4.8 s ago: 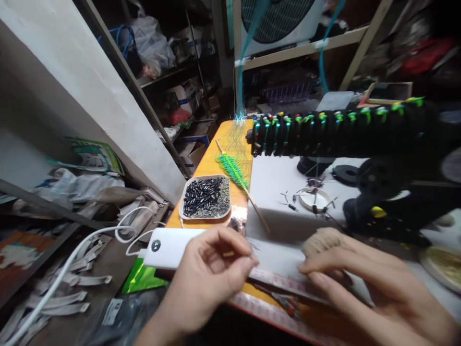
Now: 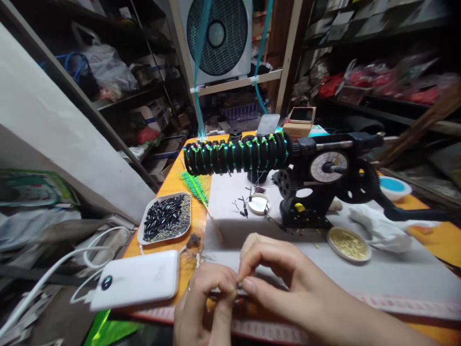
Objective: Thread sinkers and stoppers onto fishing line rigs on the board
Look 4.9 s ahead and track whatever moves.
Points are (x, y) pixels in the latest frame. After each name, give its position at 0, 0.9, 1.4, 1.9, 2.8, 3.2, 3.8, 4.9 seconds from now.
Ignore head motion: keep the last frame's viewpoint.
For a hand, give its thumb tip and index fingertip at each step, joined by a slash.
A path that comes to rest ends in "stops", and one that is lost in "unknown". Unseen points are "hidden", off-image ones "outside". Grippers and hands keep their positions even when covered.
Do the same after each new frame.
tiny brass rig fitting: hidden hidden hidden hidden (279, 334) (272, 313) (267, 314) (279, 342)
right hand: (241, 283)/(244, 291) (259, 239)/(247, 237) unknown

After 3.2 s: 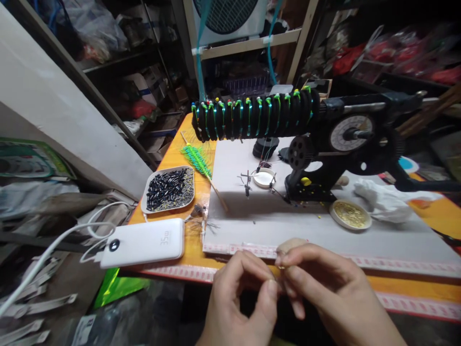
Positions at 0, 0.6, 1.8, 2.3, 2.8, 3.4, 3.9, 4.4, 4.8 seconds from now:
tiny brass rig fitting: (280, 267) (276, 268) (286, 289) (279, 274) (274, 276) (276, 275) (274, 280) stops
left hand: (273, 279)/(270, 293) (270, 277)/(267, 291) (282, 294)/(283, 294) (272, 275)/(277, 276) (280, 279)/(261, 275) (281, 279)/(259, 267) (277, 287)/(265, 275) (279, 286)/(258, 264) (277, 287)/(262, 268)
right hand: (283, 270)/(283, 272) (281, 270)/(283, 275) (298, 290)/(296, 303) (293, 281)/(292, 281) (280, 269)/(292, 275) (283, 267)/(305, 278) stops

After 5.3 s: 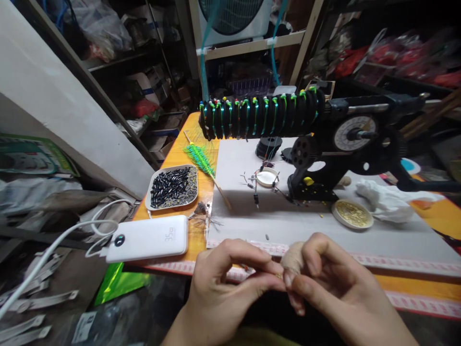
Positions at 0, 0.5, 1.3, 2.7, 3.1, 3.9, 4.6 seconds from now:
tiny brass rig fitting: (281, 276) (281, 275) (289, 261) (309, 241) (291, 232) (280, 242) (269, 234)
left hand: (276, 283)/(266, 267) (279, 285)/(264, 263) (289, 268)/(292, 276) (293, 246)/(308, 242) (272, 244)/(289, 230) (270, 245)/(280, 247) (263, 236)/(269, 237)
right hand: (291, 266)/(317, 280) (290, 267)/(313, 280) (295, 256)/(312, 264) (322, 250)/(319, 244) (301, 242)/(304, 242) (297, 236)/(310, 228) (304, 249)/(315, 249)

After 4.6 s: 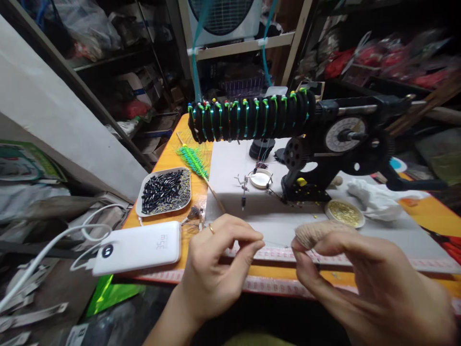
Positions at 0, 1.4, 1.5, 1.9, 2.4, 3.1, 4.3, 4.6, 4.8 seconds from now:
tiny brass rig fitting: (263, 240) (272, 237) (270, 239) (272, 232) (269, 236) (267, 238) (271, 241) (275, 233) (270, 229)
left hand: (256, 242)/(262, 244) (266, 239)/(269, 248) (266, 239)/(269, 248) (266, 237)/(270, 240) (259, 239)/(266, 241) (265, 237)/(264, 245) (270, 238)/(269, 240) (271, 235)/(271, 240) (268, 231)/(267, 236)
right hand: (299, 254)/(309, 256) (286, 254)/(276, 255) (293, 264)/(275, 265) (278, 243)/(273, 242) (278, 240)/(274, 240) (278, 242)/(268, 232) (296, 257)/(267, 238) (286, 233)/(276, 231) (287, 232)/(279, 226)

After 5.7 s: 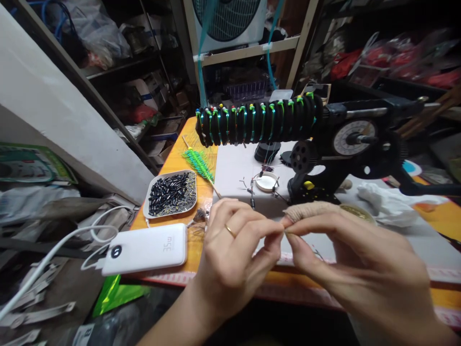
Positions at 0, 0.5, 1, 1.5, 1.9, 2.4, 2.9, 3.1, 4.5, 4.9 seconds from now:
tiny brass rig fitting: (285, 232) (278, 234) (271, 237) (265, 241) (266, 244) (271, 246) (272, 253) (262, 246) hidden hidden
left hand: (271, 235)/(284, 235) (270, 239)/(274, 240) (270, 240)/(265, 241) (259, 244)/(262, 246) (261, 248)/(269, 241) (268, 249)/(269, 253) (269, 253)/(269, 260) (261, 248)/(261, 259) (207, 23)/(222, 87) (278, 133)/(271, 108)
right hand: (290, 236)/(290, 239) (287, 240)/(284, 239) (283, 240)/(277, 238) (285, 242)/(283, 248) (283, 245)/(283, 250) (278, 247)/(275, 254) (273, 247)/(274, 259) (278, 257)/(275, 248) (271, 247)/(270, 254) (274, 248)/(274, 258)

